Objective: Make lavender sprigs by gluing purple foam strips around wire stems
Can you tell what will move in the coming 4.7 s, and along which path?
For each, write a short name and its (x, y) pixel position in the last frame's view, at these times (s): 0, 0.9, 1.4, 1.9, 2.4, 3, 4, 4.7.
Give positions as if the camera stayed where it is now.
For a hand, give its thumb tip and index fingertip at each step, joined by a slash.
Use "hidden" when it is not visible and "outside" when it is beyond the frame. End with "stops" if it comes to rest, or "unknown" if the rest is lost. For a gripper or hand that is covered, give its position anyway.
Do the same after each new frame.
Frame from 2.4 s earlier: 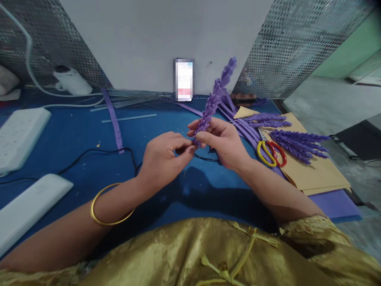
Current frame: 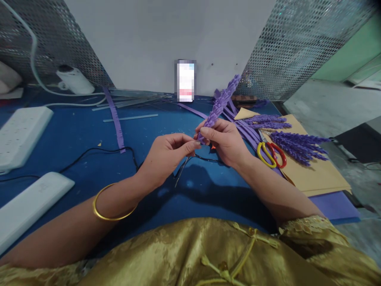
purple foam lavender sprig: (215, 112) (212, 108) (182, 89) (177, 107) (173, 128) (171, 131) (170, 140) (172, 145)
left hand: (203, 141)/(198, 150) (205, 147)/(200, 153) (188, 129)/(189, 134) (181, 137)/(193, 138) (186, 153)/(183, 156) (192, 158)/(190, 156) (183, 149)/(182, 150) (174, 143)/(176, 142)
right hand: (198, 129)/(199, 131) (196, 133)/(198, 133) (195, 151)/(191, 152) (191, 173)/(189, 173) (186, 182)/(186, 185) (187, 180)/(186, 182) (186, 183)/(186, 188) (187, 183)/(188, 189)

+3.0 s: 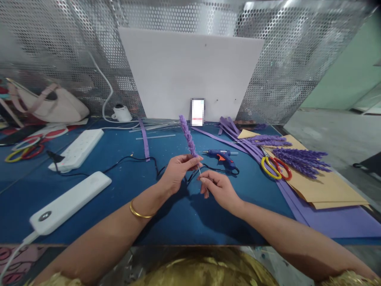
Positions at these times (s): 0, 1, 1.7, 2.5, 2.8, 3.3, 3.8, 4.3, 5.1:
purple foam lavender sprig: (189, 140) (188, 147) (189, 150) (188, 156) (189, 157) (188, 161) (187, 157) (190, 153) (192, 150)
left hand: (204, 158)/(202, 159) (197, 152)/(196, 155) (192, 146)/(192, 149) (189, 146)/(185, 146) (185, 141)/(186, 141) (180, 138)/(182, 137) (182, 140)/(180, 137) (190, 146)/(190, 145) (196, 151)/(199, 153)
right hand: (200, 179)/(199, 182) (199, 183)/(198, 188) (200, 183)/(200, 189) (199, 183)/(199, 190) (200, 182)/(199, 190) (199, 184)/(199, 191) (198, 183)/(198, 190) (200, 181)/(199, 188) (202, 178)/(200, 185)

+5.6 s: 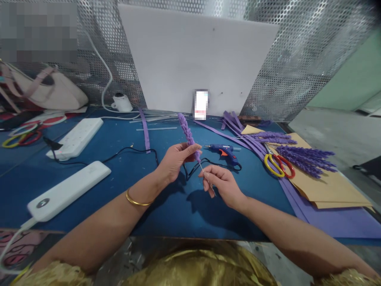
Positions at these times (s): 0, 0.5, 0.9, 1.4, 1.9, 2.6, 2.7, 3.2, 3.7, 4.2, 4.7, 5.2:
left hand: (202, 145)/(199, 148) (207, 155)/(202, 155) (206, 152)/(202, 156) (199, 145)/(205, 154) (207, 154)/(204, 160) (205, 151)/(202, 154) (205, 151)/(202, 155) (208, 156)/(205, 155) (208, 156)/(206, 155) (203, 148)/(201, 152) (203, 148)/(202, 153) (198, 144)/(198, 148)

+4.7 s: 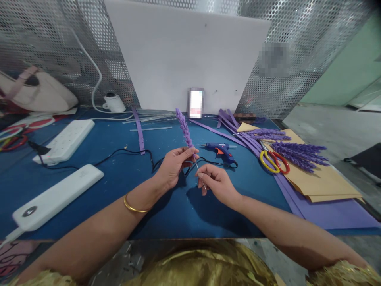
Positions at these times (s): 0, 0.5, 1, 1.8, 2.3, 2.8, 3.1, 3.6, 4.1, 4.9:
purple foam lavender sprig: (186, 133) (182, 134) (188, 133) (235, 119) (265, 131) stops
purple foam strip: (139, 131) (139, 131) (139, 131) (139, 131) (139, 131) (139, 131) (139, 131) (137, 126) (138, 134) (217, 160)
left hand: (198, 148)/(198, 152) (193, 143)/(194, 148) (204, 155)/(200, 156) (199, 150)/(197, 151) (199, 153)/(198, 154) (193, 150)/(194, 152) (180, 135)/(180, 144) (143, 124)/(137, 124) (141, 118)/(144, 118) (204, 171)/(202, 183)
right hand: (197, 173)/(198, 178) (196, 177)/(197, 180) (198, 171)/(199, 175) (223, 144)/(221, 149) (239, 131)/(240, 131) (210, 170)/(210, 168) (197, 193)/(199, 188) (198, 188)/(200, 184) (198, 188)/(199, 182) (207, 174)/(201, 160)

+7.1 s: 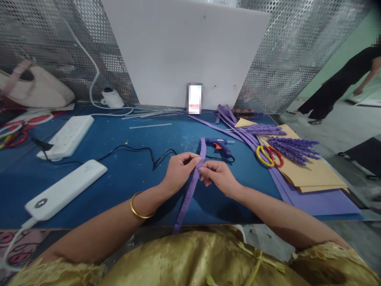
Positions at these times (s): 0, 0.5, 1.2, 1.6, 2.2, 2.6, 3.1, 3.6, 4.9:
purple foam strip: (195, 176) (198, 178) (196, 178) (204, 182) (183, 198) (179, 199) (177, 198) (176, 200) (172, 185)
left hand: (201, 159)/(202, 163) (201, 157)/(201, 162) (198, 154)/(197, 158) (200, 152)/(199, 163) (184, 142)/(186, 150) (188, 150)/(190, 155) (189, 152)/(191, 158) (190, 154)/(192, 160) (180, 139)/(180, 141)
right hand: (196, 170)/(202, 176) (202, 171)/(201, 176) (205, 161)/(203, 157) (199, 169)/(202, 172) (200, 160)/(200, 163) (212, 115)/(213, 112) (207, 114)/(207, 110) unknown

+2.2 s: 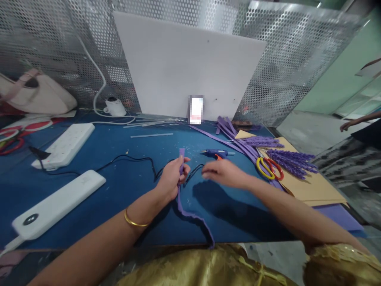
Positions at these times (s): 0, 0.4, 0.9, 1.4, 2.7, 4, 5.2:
purple foam strip: (186, 213) (182, 214) (179, 213) (179, 215) (176, 199) (149, 215) (149, 215)
thin wire stem: hidden hidden hidden hidden (260, 121) (211, 132) (212, 134)
left hand: (188, 153)/(189, 161) (191, 161)/(193, 167) (192, 164)/(193, 170) (192, 166)/(195, 172) (184, 151)/(184, 153) (211, 135)/(208, 143) (211, 135)/(210, 141)
right hand: (203, 173)/(203, 175) (213, 126)/(214, 123) (207, 125)/(208, 121) unknown

